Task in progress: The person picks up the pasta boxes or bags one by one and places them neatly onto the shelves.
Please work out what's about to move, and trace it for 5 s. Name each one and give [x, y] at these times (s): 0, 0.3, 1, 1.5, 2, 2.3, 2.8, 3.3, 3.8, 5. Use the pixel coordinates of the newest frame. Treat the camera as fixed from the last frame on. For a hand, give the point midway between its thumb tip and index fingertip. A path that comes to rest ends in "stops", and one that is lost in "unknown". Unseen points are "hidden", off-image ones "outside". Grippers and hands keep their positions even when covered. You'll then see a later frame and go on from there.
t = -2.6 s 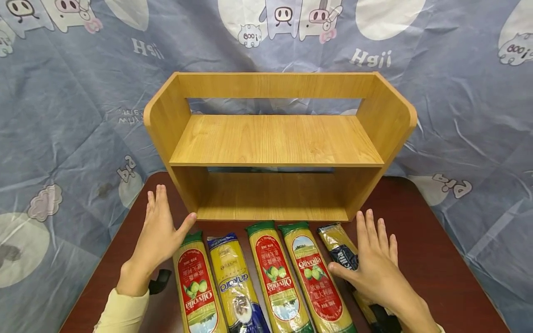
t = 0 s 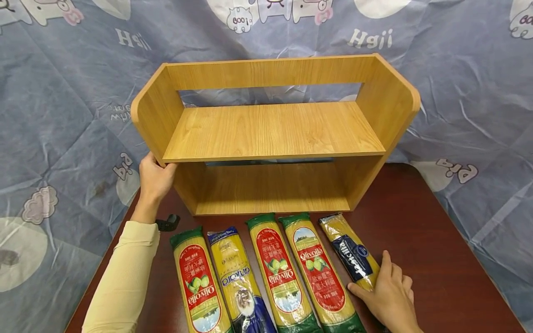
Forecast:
La Sicilia spaghetti bag with navy label: [357, 263] [357, 261] [357, 261] [359, 261] [360, 264] [363, 262] [363, 248] [357, 226] [343, 202] [329, 192]
right hand: [374, 267] [375, 270] [374, 278] [375, 277] [376, 277] [380, 275] [378, 259] [371, 235] [358, 213] [341, 198]

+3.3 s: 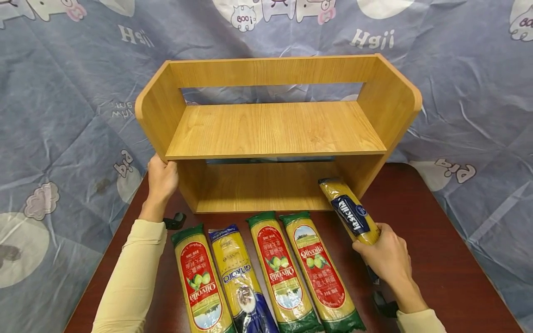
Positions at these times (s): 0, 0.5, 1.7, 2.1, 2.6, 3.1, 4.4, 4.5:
La Sicilia spaghetti bag with navy label: [359, 224] [345, 201] [330, 191] [326, 191] [324, 191] stops
right hand: [372, 234] [359, 211] [342, 197] [339, 197] [337, 196] [335, 195] [343, 186] [343, 187]

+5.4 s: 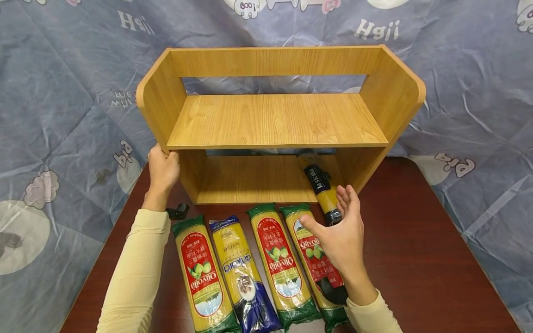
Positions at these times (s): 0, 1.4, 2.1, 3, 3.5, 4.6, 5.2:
right hand: [332, 199] [278, 247] [253, 263] [245, 276] [249, 277] [257, 279] [255, 281]

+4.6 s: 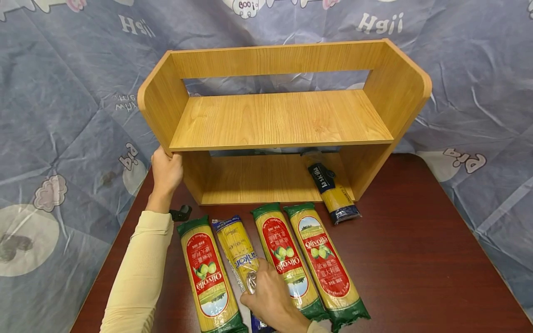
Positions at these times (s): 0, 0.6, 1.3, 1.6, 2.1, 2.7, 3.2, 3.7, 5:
yellow and blue Ankara spaghetti bag: [248, 271] [248, 271] [250, 264] [255, 254] [261, 232] [259, 206] [258, 188] [252, 182] [246, 183]
right hand: [261, 279] [259, 281] [261, 275] [266, 261] [269, 237] [268, 211] [265, 194] [257, 191] [252, 192]

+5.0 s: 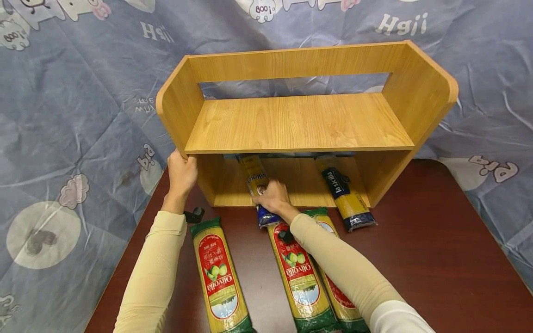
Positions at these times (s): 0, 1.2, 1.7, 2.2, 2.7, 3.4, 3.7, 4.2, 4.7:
right hand: [265, 196] [265, 193] [270, 194] [278, 193] [295, 197] [337, 217] [350, 228] [349, 246] [342, 254]

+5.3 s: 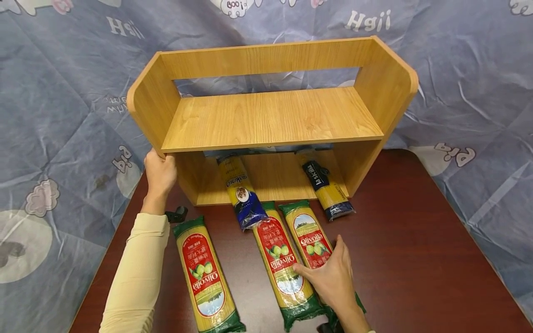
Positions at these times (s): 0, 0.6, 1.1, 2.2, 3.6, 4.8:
green and red Olivoila spaghetti bag: [317, 256] [317, 256] [320, 257] [325, 256] [346, 252] [396, 202]
right hand: [324, 248] [329, 257] [332, 260] [334, 263] [352, 255] [399, 203]

